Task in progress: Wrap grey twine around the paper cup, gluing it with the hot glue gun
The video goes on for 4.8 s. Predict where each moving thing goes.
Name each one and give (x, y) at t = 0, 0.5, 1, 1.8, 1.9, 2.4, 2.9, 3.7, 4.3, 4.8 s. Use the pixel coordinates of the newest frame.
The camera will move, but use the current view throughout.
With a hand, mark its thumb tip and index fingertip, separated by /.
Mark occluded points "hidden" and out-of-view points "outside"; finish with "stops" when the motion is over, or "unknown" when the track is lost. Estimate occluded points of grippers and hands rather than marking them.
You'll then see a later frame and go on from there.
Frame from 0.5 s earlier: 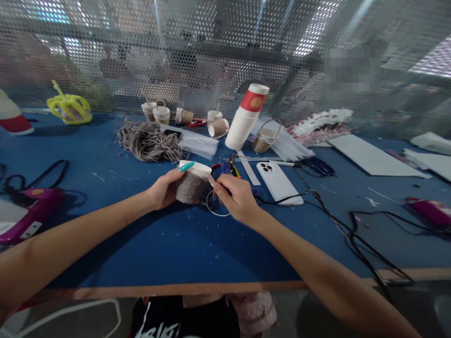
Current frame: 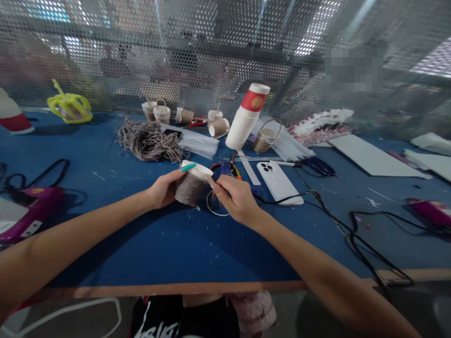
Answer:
twine-wrapped paper cup: (192, 184) (193, 187) (193, 186) (198, 184) (198, 184) (199, 183) (200, 181) (207, 178) (196, 176) (190, 179)
left hand: (186, 168)/(200, 171) (185, 174)/(199, 174) (180, 174)/(199, 173) (182, 168)/(208, 173) (184, 169)/(208, 173) (186, 171)/(211, 170) (186, 169)/(206, 161) (205, 199)/(196, 153) (195, 174)/(193, 163) (183, 159)/(197, 166)
right hand: (210, 183)/(220, 198) (213, 181)/(222, 196) (214, 180)/(220, 190) (214, 180)/(213, 169) (214, 181)/(213, 169) (214, 181)/(214, 169) (211, 182)/(210, 164) (197, 195)/(214, 154) (196, 200)/(214, 152) (189, 212)/(207, 160)

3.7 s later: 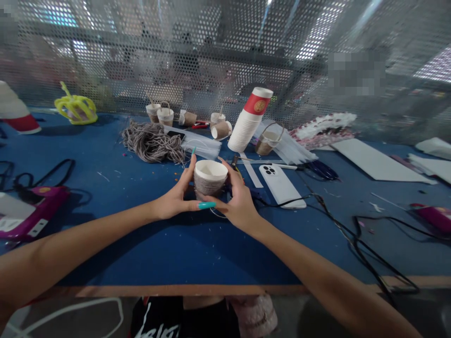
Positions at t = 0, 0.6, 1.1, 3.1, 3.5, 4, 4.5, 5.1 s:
twine-wrapped paper cup: (210, 180) (200, 178) (193, 181) (195, 177) (198, 179) (195, 179) stops
blue hot glue gun: (258, 197) (258, 197) (258, 197) (262, 156) (253, 173) (247, 180) stops
left hand: (209, 201)/(199, 155) (198, 176)/(196, 165) (187, 161)/(200, 168) (203, 183)/(198, 167) (207, 188)/(198, 169) (207, 187)/(196, 168) (207, 187)/(196, 169) (205, 184)/(194, 168)
right hand: (200, 197)/(217, 157) (199, 202)/(218, 154) (192, 213)/(211, 163) (244, 162)/(255, 155) (230, 179)/(235, 185) (226, 188)/(237, 194) (228, 189)/(241, 198) (231, 189)/(244, 197)

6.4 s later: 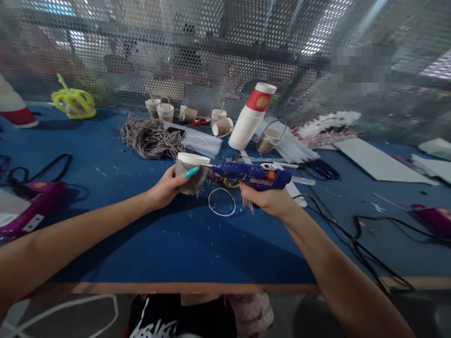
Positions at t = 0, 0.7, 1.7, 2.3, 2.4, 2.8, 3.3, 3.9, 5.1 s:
twine-wrapped paper cup: (192, 174) (191, 173) (192, 173) (186, 168) (186, 168) (187, 168) (193, 171) (199, 177) (201, 179)
blue hot glue gun: (252, 176) (253, 176) (258, 173) (236, 175) (233, 180) (226, 175) stops
grey twine strand: hidden hidden hidden hidden hidden hidden (203, 191) (216, 179) (223, 169)
left hand: (191, 175)/(193, 165) (197, 183)/(197, 165) (190, 175)/(197, 166) (194, 174)/(189, 159) (195, 173)/(189, 160) (194, 167)/(191, 160) (194, 170)/(194, 162) (194, 177)/(202, 170) (187, 173)/(207, 169)
right hand: (238, 187)/(248, 195) (239, 186)/(251, 195) (242, 185)/(255, 190) (231, 186)/(240, 174) (229, 199)/(234, 176) (211, 186)/(222, 184) (195, 193)/(205, 198) (222, 176)/(217, 196) (234, 161)/(227, 183)

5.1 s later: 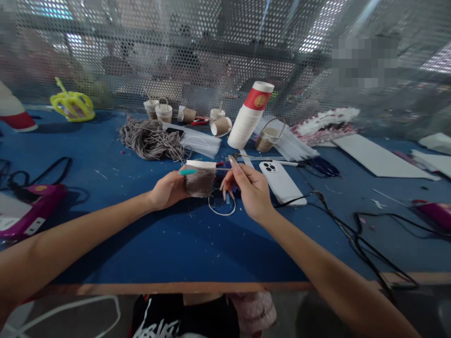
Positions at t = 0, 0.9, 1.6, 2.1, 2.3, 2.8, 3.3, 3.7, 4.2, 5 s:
left hand: (187, 173)/(206, 169) (188, 171)/(205, 167) (186, 170)/(202, 171) (189, 174)/(201, 168) (186, 173)/(200, 169) (189, 173)/(201, 167) (188, 172)/(202, 168) (189, 175)/(202, 169) (189, 174)/(202, 168) (200, 194)/(206, 174)
right hand: (232, 161)/(226, 182) (231, 161)/(226, 181) (226, 162)/(226, 184) (225, 164)/(225, 186) (225, 163)/(225, 186) (226, 164)/(225, 186) (224, 165)/(224, 188) (222, 167)/(223, 186) (220, 170)/(220, 190) (211, 192)/(212, 157)

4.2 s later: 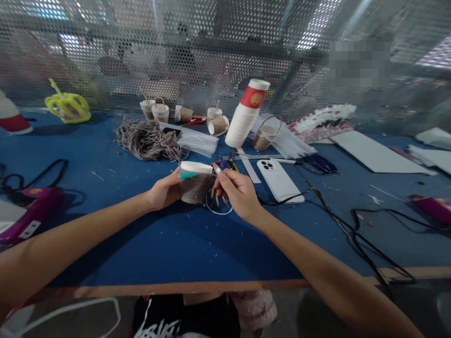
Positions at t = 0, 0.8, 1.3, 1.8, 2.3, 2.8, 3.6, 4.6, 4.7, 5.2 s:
left hand: (185, 173)/(199, 167) (197, 193)/(203, 174) (198, 194)/(205, 173) (187, 180)/(203, 175) (185, 178)/(202, 176) (184, 178)/(202, 174) (181, 177)/(203, 176) (185, 179)/(206, 174) (184, 180)/(207, 174) (189, 181)/(206, 170)
right hand: (216, 169)/(216, 189) (207, 191)/(208, 156) (210, 182)/(207, 159) (208, 186)/(206, 160) (209, 188)/(207, 157) (213, 185)/(206, 156) (221, 184)/(207, 158) (213, 185)/(205, 156) (212, 186)/(205, 156) (199, 201)/(206, 158)

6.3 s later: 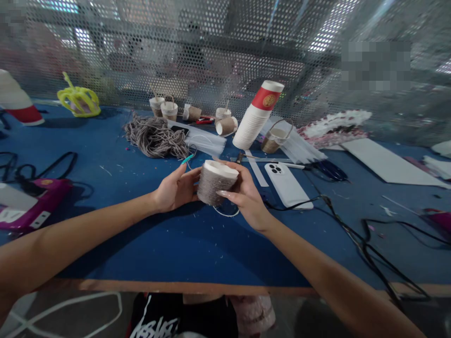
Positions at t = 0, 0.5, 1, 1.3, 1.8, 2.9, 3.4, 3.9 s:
twine-wrapped paper cup: (216, 183) (209, 180) (207, 180) (207, 181) (197, 168) (197, 167) (199, 170) (199, 170)
blue hot glue gun: (263, 200) (263, 200) (263, 200) (263, 200) (234, 176) hidden (256, 174) (254, 179)
left hand: (187, 158)/(216, 170) (197, 165)/(214, 166) (200, 169)/(211, 165) (199, 166)/(210, 162) (207, 183)/(196, 154) (202, 175)/(191, 153) (203, 182)/(195, 149) (203, 182)/(195, 151)
right hand: (218, 191)/(224, 164) (214, 193)/(220, 163) (212, 193)/(215, 160) (211, 193)/(215, 158) (227, 190)/(236, 151) unknown

